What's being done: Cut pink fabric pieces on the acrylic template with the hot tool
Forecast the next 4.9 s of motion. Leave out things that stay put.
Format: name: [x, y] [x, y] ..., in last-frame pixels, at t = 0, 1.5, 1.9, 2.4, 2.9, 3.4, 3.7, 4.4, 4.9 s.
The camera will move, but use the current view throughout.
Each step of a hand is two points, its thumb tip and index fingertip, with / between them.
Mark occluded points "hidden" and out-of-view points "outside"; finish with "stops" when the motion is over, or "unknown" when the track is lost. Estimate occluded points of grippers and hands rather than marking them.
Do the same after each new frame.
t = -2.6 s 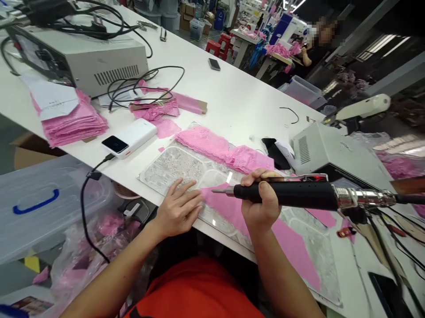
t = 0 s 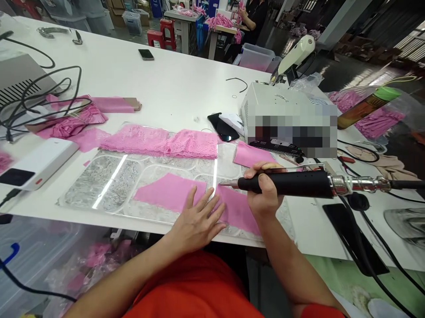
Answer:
black-handled hot tool: [297, 184] [377, 218] [374, 216] [375, 216] outside outside outside [419, 253] [424, 256]
left hand: [225, 223]/[226, 206] [226, 222]/[227, 207] [226, 222]/[227, 207] [225, 221]/[228, 206] [252, 255]/[263, 244] [266, 268]/[276, 250] [267, 269]/[276, 251] stops
right hand: [260, 175]/[264, 171] [327, 201]/[329, 197] [324, 199]/[325, 196] [323, 199]/[326, 197] [374, 243]/[370, 234] [377, 247]/[375, 238] [371, 245]/[370, 238] [354, 230]/[355, 224] [355, 232]/[357, 225]

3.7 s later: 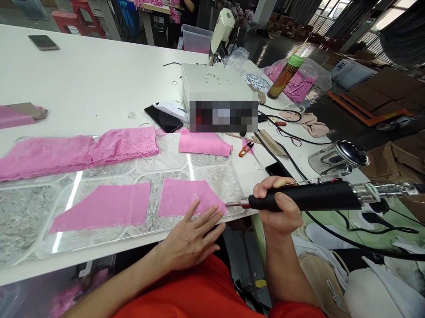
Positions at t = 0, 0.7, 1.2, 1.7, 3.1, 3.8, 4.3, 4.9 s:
black-handled hot tool: [313, 197] [300, 190] [301, 192] [297, 191] [278, 179] [248, 167] [245, 166] [224, 162]
left hand: [220, 246]/[226, 226] [219, 247]/[225, 227] [220, 249]/[224, 229] [219, 249]/[224, 229] [167, 229]/[170, 212] [167, 230]/[169, 213] stops
right hand: [277, 195]/[276, 189] [264, 188]/[265, 182] [264, 189]/[265, 182] [260, 189]/[261, 184] [244, 179]/[246, 174] [218, 167]/[222, 163] [217, 168]/[220, 164] [195, 166]/[200, 161]

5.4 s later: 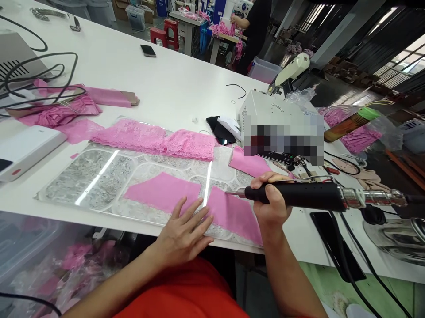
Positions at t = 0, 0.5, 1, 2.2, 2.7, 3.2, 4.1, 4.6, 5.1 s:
black-handled hot tool: [304, 195] [280, 193] [279, 192] [360, 231] [363, 261] [320, 264] [296, 249] stops
layered pink fabric panel: [163, 193] [163, 193] [163, 193] [163, 193] [163, 193] [163, 193] hidden hidden [151, 132]
layered pink fabric panel: [234, 213] [234, 213] [234, 213] [234, 213] [229, 208] [220, 201] [169, 197] [164, 200] [147, 129]
left hand: [210, 234]/[214, 218] [211, 236]/[213, 219] [212, 236]/[214, 219] [214, 239]/[220, 232] [268, 246]/[262, 245] [214, 182]/[217, 187] [130, 189]/[139, 190] [122, 202]/[131, 202] [101, 111]/[108, 118]
right hand: [268, 187]/[272, 184] [250, 185]/[254, 182] [250, 185]/[254, 182] [311, 207]/[312, 200] [335, 229]/[334, 226] [278, 244]/[277, 235] [189, 219]/[184, 220] [186, 219]/[181, 221] [165, 113]/[168, 119]

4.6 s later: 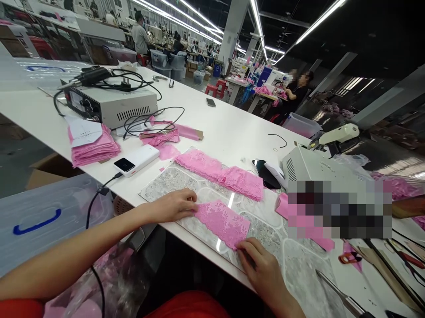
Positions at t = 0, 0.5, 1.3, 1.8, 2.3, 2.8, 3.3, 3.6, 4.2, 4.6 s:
layered pink fabric panel: [222, 223] [221, 160] [238, 178] [236, 177] [237, 177] [242, 180] [244, 179] stops
left hand: [195, 213]/[197, 215] [196, 143]/[197, 147] [231, 183]/[230, 180] [224, 170]/[224, 171] [231, 169]/[228, 170] [238, 173]/[238, 175] [226, 167]/[232, 168] [227, 172]/[233, 170] [237, 167]/[236, 166] [240, 166]/[240, 166]
right hand: [241, 250]/[236, 250] [243, 154]/[242, 158] [241, 186]/[241, 175] [245, 183]/[243, 176] [245, 182]/[243, 182] [252, 179]/[248, 180] [266, 187]/[259, 181] [262, 192]/[256, 189] [234, 195]/[228, 186] [246, 191]/[246, 191]

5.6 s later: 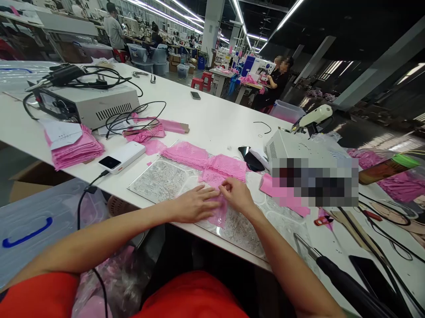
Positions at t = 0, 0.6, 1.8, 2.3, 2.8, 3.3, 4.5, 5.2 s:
pink lace piece: [211, 208] [196, 200] [216, 200] stops
pink lace piece: [216, 196] [228, 186] [291, 213] [297, 208] [305, 239] [299, 228] [304, 231] [304, 231]
left hand: [212, 214]/[221, 205] [212, 221]/[223, 211] [252, 202]/[251, 205] [256, 192]/[254, 195] [250, 227]/[248, 232] [242, 229]/[243, 234] [273, 187]/[272, 181] [277, 181]/[276, 176]
right hand: [221, 186]/[221, 187] [232, 161]/[231, 163] [301, 209]/[293, 206] [311, 206]/[303, 204] [300, 241]/[295, 244] [297, 236]/[291, 238] [312, 212]/[306, 206] [282, 196]/[283, 190]

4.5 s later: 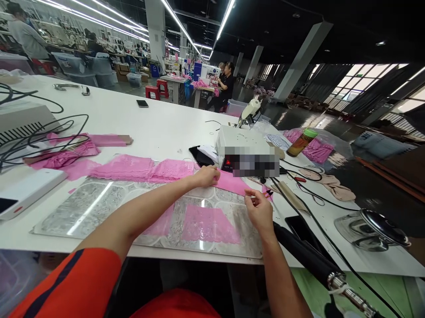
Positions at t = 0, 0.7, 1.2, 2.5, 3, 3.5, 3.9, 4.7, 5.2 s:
sheer pink mesh piece: [231, 183] [224, 182] [217, 199] [216, 224] [203, 217] [203, 217] [214, 232] stops
sheer pink mesh piece: hidden hidden hidden hidden hidden hidden [218, 225] [168, 209] [151, 219]
left hand: [220, 181]/[220, 176] [222, 175]/[222, 170] [207, 190]/[206, 192] [225, 238]/[224, 232] [238, 238]/[234, 238] [233, 232]/[234, 237] [224, 215]/[224, 221] [157, 191]/[150, 197] [118, 220]/[121, 223]
right hand: [246, 196]/[244, 192] [226, 188]/[227, 182] [233, 203]/[228, 201] [242, 237]/[239, 231] [243, 237]/[242, 238] [242, 236]/[241, 236] [243, 244]/[239, 243] [191, 208]/[188, 199] [183, 207]/[182, 210]

